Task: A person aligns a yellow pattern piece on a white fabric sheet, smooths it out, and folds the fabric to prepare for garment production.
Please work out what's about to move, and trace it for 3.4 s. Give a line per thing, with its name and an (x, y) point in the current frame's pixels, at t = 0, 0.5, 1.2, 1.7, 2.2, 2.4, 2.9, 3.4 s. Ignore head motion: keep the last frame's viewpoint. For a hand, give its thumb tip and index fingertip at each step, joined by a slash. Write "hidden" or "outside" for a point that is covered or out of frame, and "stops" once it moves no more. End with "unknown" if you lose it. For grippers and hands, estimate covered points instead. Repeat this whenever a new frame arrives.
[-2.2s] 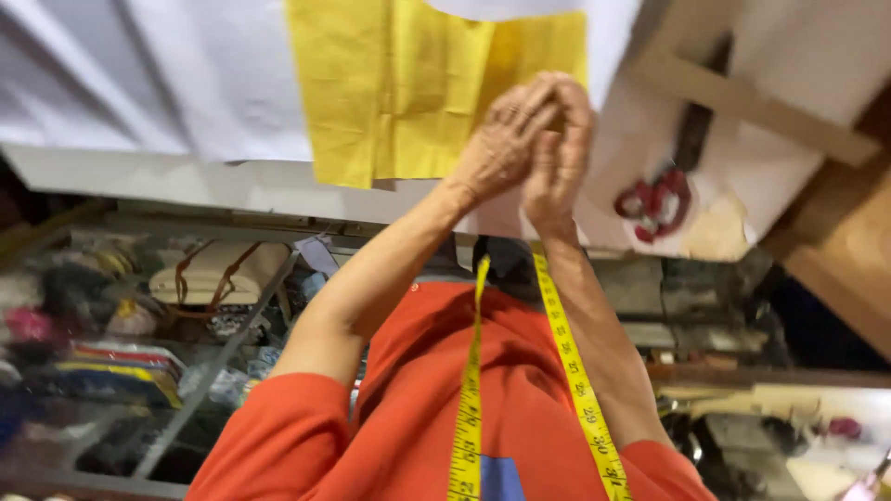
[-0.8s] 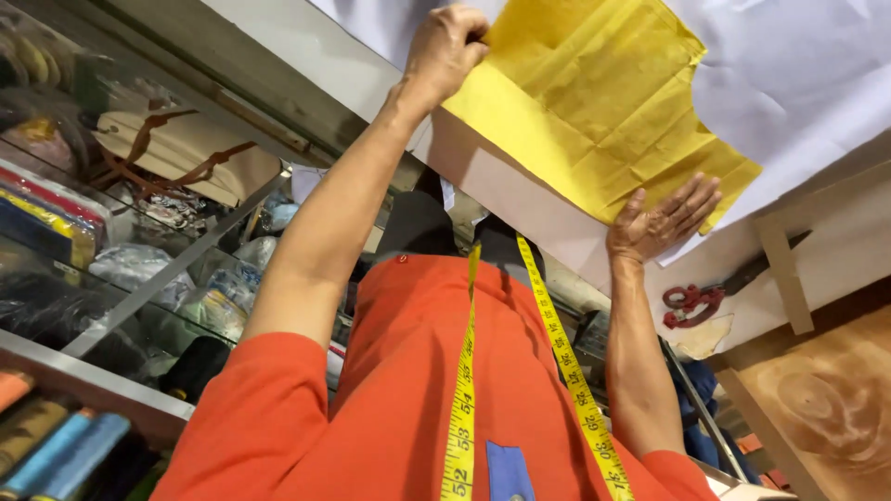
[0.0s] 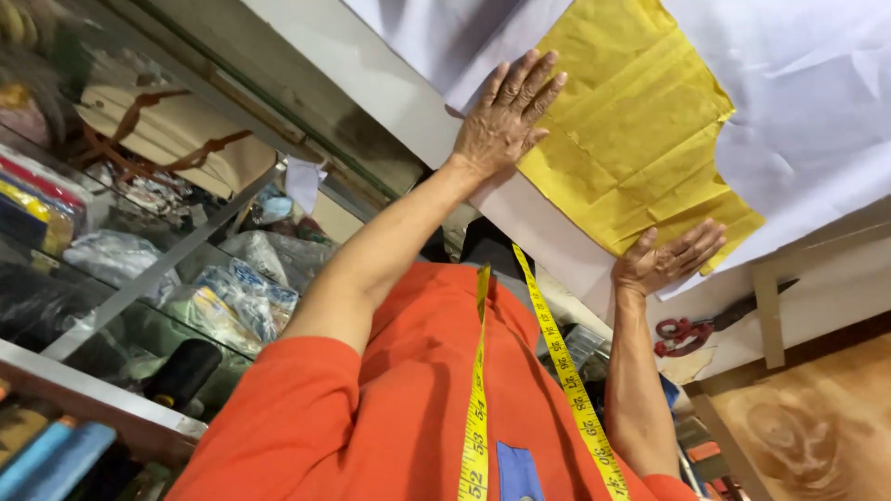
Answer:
white fabric sheet: (766, 77) (766, 77) (737, 40) (730, 47) (746, 58) (752, 49) (761, 70) outside
left hand: (554, 127)/(559, 76) (477, 82)/(542, 69) (469, 61)/(471, 53) (478, 67)/(465, 60) (481, 70)/(485, 70) (507, 97)/(492, 66) (495, 116)/(493, 71) (482, 111)/(488, 74)

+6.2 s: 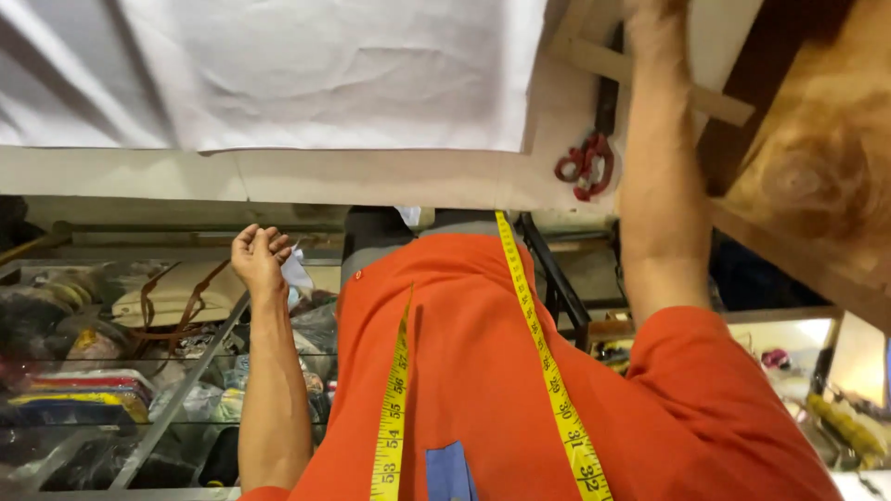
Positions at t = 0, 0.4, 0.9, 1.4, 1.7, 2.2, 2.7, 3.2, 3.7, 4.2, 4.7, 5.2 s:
white fabric sheet: (265, 63) (265, 63) (266, 48) (270, 68) (279, 79) (283, 79) (283, 86) (380, 29) (364, 3) (345, 5) (352, 7) (356, 4)
left hand: (260, 230)/(253, 228) (307, 204)/(301, 197) (383, 185)/(383, 176) (482, 183)/(483, 188) (485, 179)/(489, 184) (483, 176)/(484, 182) (480, 176)/(484, 183) (374, 110)/(387, 112) (207, 127)/(191, 121) (217, 162)/(197, 156) (204, 150)/(185, 138) (202, 148)/(200, 144)
right hand: outside (529, 140)/(530, 133) (508, 142)/(514, 145) (512, 138)/(519, 145) (512, 141)/(526, 136) (513, 143)/(524, 135) (516, 149)/(520, 155) (520, 127)/(527, 134) (518, 133)/(527, 141) (517, 131)/(527, 140) (533, 129)/(537, 129) (521, 135)/(537, 145)

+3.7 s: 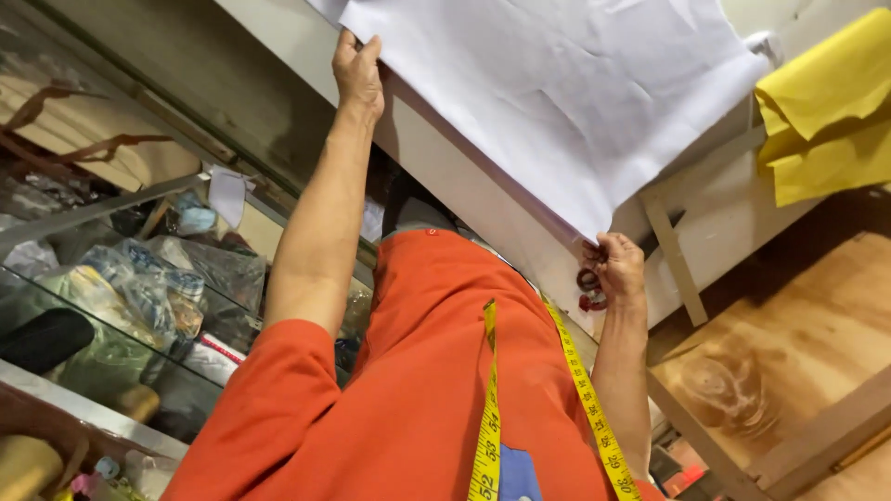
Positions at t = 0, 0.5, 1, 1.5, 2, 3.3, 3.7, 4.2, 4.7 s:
white fabric sheet: (543, 70) (539, 61) (543, 66) (546, 67) (544, 64) (450, 96) (448, 92) (441, 76) (448, 41)
left hand: (379, 37)/(372, 21) (366, 68)/(359, 49) (363, 49)/(361, 28) (362, 46)/(369, 44) (362, 44)/(362, 49) (339, 49)/(341, 39) (335, 47)/(340, 33) (364, 17)/(356, 12) outside

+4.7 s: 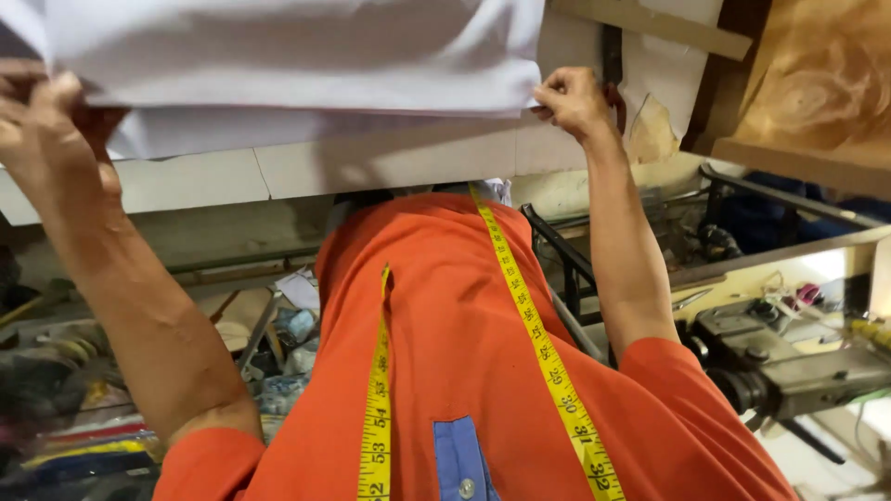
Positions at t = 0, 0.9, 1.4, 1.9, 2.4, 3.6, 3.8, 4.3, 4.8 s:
white fabric sheet: (278, 56) (244, 52) (237, 44) (240, 40) (246, 39) (288, 54) (280, 51) (245, 23) outside
left hand: (68, 86)/(44, 77) (185, 129)/(172, 126) (178, 129)/(163, 127) (177, 130)/(163, 128) (182, 130)/(165, 128) (202, 152)/(207, 157) (200, 154)/(207, 161) (186, 149)/(187, 158) (179, 143)/(144, 146)
right hand: (535, 92)/(538, 97) (513, 96)/(516, 100) (503, 116)/(512, 117) (500, 123)/(514, 121) (506, 137)/(513, 136) (538, 100)/(555, 85) (535, 101)/(552, 87) (560, 82)/(579, 68) (538, 71)/(552, 47)

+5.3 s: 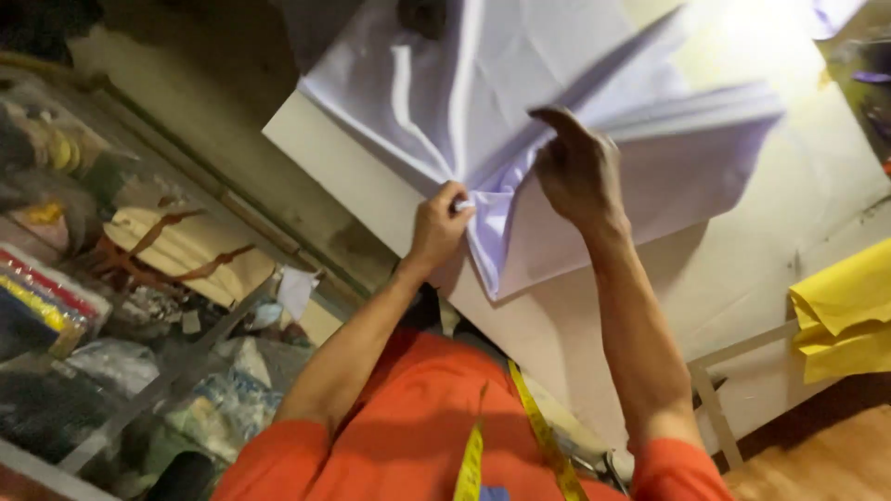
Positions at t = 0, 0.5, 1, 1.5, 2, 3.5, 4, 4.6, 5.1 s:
white fabric sheet: (529, 132) (525, 118) (528, 126) (534, 114) (524, 119) (795, 183) (778, 265) (772, 141) (560, 144)
round metal weight: (422, 15) (432, 17) outside outside hidden hidden hidden hidden hidden
left hand: (472, 212)/(466, 199) (453, 210)/(454, 203) (449, 214)/(452, 209) (444, 222)/(450, 215) (448, 218)/(449, 211) (653, 28)/(628, 12) outside (674, 24)/(654, 12) (450, 184)/(425, 168)
right hand: (545, 151)/(534, 112) (436, 43)/(407, 26) (496, 1)/outside (549, 4)/outside outside unknown

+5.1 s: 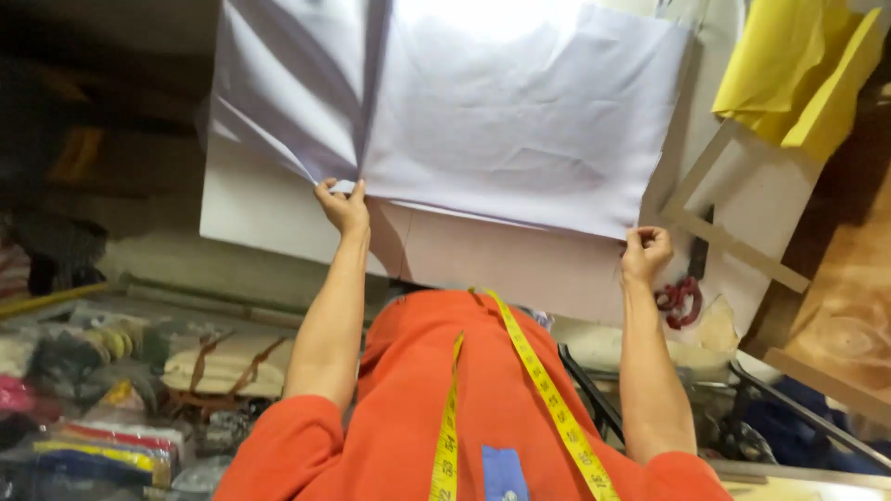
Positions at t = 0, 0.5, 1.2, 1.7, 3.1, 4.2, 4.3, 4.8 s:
white fabric sheet: (445, 104) (457, 115) (463, 121) (466, 134) (431, 177) (423, 187) (422, 191) (423, 172)
left hand: (361, 184)/(333, 184) (362, 191)/(339, 190) (293, 144)/(263, 151) (208, 126)/(204, 131) unknown
right hand: (633, 231)/(640, 233) (618, 247)/(624, 242) (550, 218)/(589, 194) (551, 221)/(589, 198) (552, 224)/(590, 201) (568, 237)/(602, 215) stops

